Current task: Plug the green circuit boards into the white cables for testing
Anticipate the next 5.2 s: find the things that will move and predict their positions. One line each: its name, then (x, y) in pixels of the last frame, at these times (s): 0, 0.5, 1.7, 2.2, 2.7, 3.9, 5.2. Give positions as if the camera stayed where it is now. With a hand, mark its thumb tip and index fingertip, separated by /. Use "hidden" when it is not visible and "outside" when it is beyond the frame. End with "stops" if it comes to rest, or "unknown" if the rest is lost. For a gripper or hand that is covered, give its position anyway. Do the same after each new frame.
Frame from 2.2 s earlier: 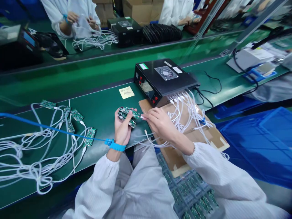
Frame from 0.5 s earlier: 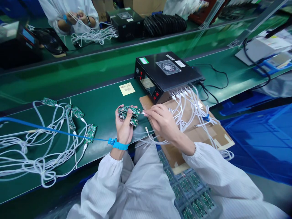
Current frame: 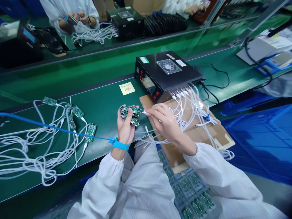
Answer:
stack of green circuit boards: (130, 116) (128, 117) (128, 117) (126, 113) (125, 115) (124, 117) (137, 118)
green circuit board: (132, 111) (132, 111) (132, 112) (135, 101) (129, 106) (129, 109) (142, 114)
white cable with blue tie: (174, 117) (175, 117) (173, 117) (166, 126) (165, 120) (166, 118) (163, 113)
left hand: (132, 108)/(126, 106) (135, 110)/(123, 107) (137, 111)/(125, 107) (134, 105)/(125, 100) (129, 101)/(125, 105) (127, 106)/(122, 104) (151, 120)/(144, 110)
right hand: (148, 114)/(142, 113) (148, 115)/(143, 113) (150, 116)/(145, 116) (150, 106)/(148, 108) (158, 117)/(153, 115) (155, 129)/(151, 130) (162, 111)/(160, 114)

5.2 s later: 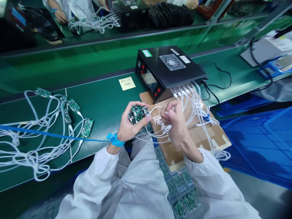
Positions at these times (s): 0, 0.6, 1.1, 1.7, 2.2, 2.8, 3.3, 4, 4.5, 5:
stack of green circuit boards: (136, 115) (138, 116) (137, 116) (139, 115) (125, 120) (110, 125) (115, 116) (133, 124) (146, 141) (125, 138)
green circuit board: (142, 111) (144, 112) (144, 113) hidden hidden hidden (136, 114) stops
white cable with blue tie: (163, 111) (170, 119) (169, 120) hidden hidden hidden (167, 116) stops
white cable with blue tie: (158, 140) (158, 140) (158, 140) (158, 140) (158, 140) (158, 140) (158, 140) (170, 125) stops
left hand: (152, 118)/(144, 107) (150, 116)/(147, 109) (150, 117)/(147, 110) (152, 118)/(149, 109) unknown
right hand: (164, 109)/(161, 112) (157, 116)/(154, 115) (155, 115)/(153, 116) unknown

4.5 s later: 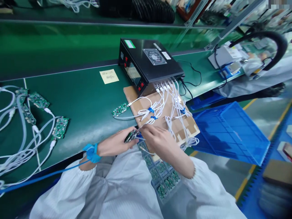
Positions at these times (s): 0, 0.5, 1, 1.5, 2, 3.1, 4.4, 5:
stack of green circuit boards: (130, 136) (108, 135) (116, 129) (107, 124) (106, 124) (104, 126) (102, 125) (99, 128)
green circuit board: hidden hidden hidden (111, 125) (112, 121) (113, 118) (112, 115) (111, 114)
left hand: (139, 141)/(139, 136) (121, 134)/(122, 132) (130, 124)/(129, 119) (108, 110)/(109, 107) (109, 109)/(108, 107) (114, 118)/(104, 104) (117, 117)/(103, 100) (113, 117)/(102, 99)
right hand: (146, 135)/(143, 134) (152, 129)/(143, 125) (141, 133)/(132, 122) (135, 133)/(126, 129) (137, 131)/(132, 126) (137, 130)/(133, 128) (134, 124)/(132, 128) (135, 124)/(134, 132)

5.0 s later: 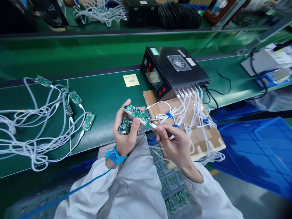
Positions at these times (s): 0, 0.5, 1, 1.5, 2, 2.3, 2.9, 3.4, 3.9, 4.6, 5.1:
stack of green circuit boards: (125, 125) (129, 125) (123, 126) (134, 131) (139, 135) (140, 135) (140, 135) (141, 136) (141, 132) (143, 132) (116, 126)
green circuit board: (136, 114) (139, 115) (133, 113) (145, 123) (157, 129) (160, 131) (159, 131) (159, 131) (161, 130) (156, 128) (141, 127)
white cable with blue tie: (176, 127) (178, 126) (173, 132) hidden hidden hidden hidden hidden hidden (184, 127) (180, 127)
left hand: (139, 118)/(130, 100) (137, 116)/(131, 102) (132, 114)/(132, 102) (137, 116)/(143, 115) (149, 123)/(151, 124) (152, 127)/(151, 128) (151, 126)/(152, 128) (153, 127)/(152, 130) (156, 123)/(153, 125) (154, 115)/(151, 122) (122, 112)/(118, 110)
right hand: (157, 127)/(154, 135) (158, 126)/(154, 132) (185, 115)/(170, 122) (164, 122)/(159, 119) (161, 128)/(156, 124) (161, 129)/(158, 128) (160, 131)/(158, 130) (159, 131)/(157, 130) (161, 129)/(157, 125) (155, 141)/(153, 144) (150, 139)/(148, 138)

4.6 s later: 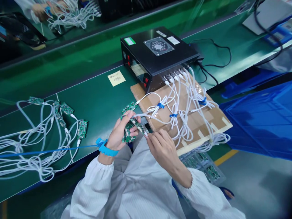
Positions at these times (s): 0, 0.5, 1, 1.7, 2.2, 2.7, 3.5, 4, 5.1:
stack of green circuit boards: (127, 131) (101, 130) (110, 133) (129, 143) (137, 139) (147, 141) (147, 139) (146, 139) (150, 141)
green circuit board: (137, 125) (128, 125) (125, 124) (135, 126) stops
green circuit board: hidden hidden hidden (133, 138) (142, 134) (151, 133) (152, 129) (150, 128) (151, 132)
white cable: (185, 130) (185, 130) (185, 130) (185, 130) (193, 131) stops
left hand: (134, 112)/(136, 119) (102, 115)/(102, 113) (116, 124)/(113, 118) (131, 125)/(133, 120) (141, 124)/(138, 118) (151, 124)/(146, 115) (155, 126)/(144, 115) (153, 129)/(141, 114) (159, 135)/(140, 116)
right hand: (147, 136)/(146, 139) (143, 135)/(142, 134) (142, 136)/(145, 133) (170, 156)/(162, 142) (182, 154)/(176, 145) (173, 152)/(172, 152) (176, 147)/(177, 148) (175, 146)/(174, 146) (176, 146)/(172, 143)

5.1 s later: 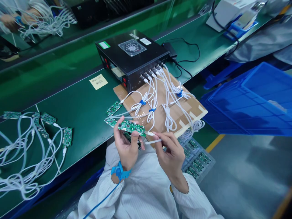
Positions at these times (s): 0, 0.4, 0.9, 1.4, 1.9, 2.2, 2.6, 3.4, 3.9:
stack of green circuit boards: (130, 136) (131, 136) (134, 134) (136, 132) (137, 137) (140, 142) (142, 143) (140, 145) (139, 140)
green circuit board: (132, 128) (133, 127) (135, 125) (140, 124) (142, 126) (146, 130) (147, 131) stops
white cable: (169, 120) (170, 120) (169, 120) (168, 121) (167, 113) (167, 110) (167, 110) (167, 113) (166, 120)
left hand: (137, 128)/(121, 115) (138, 126)/(121, 113) (141, 126)/(122, 112) (147, 128)/(136, 113) (131, 118)/(139, 110) (140, 123)/(149, 125) (143, 125)/(151, 126) (149, 127)/(151, 127) (142, 118)/(146, 125)
right hand: (156, 137)/(152, 134) (155, 137)/(151, 135) (156, 137)/(153, 131) (153, 140)/(151, 133) (168, 123)/(164, 117) (153, 128)/(150, 122) (153, 129)/(150, 126) (152, 129)/(147, 127) (154, 145)/(153, 140)

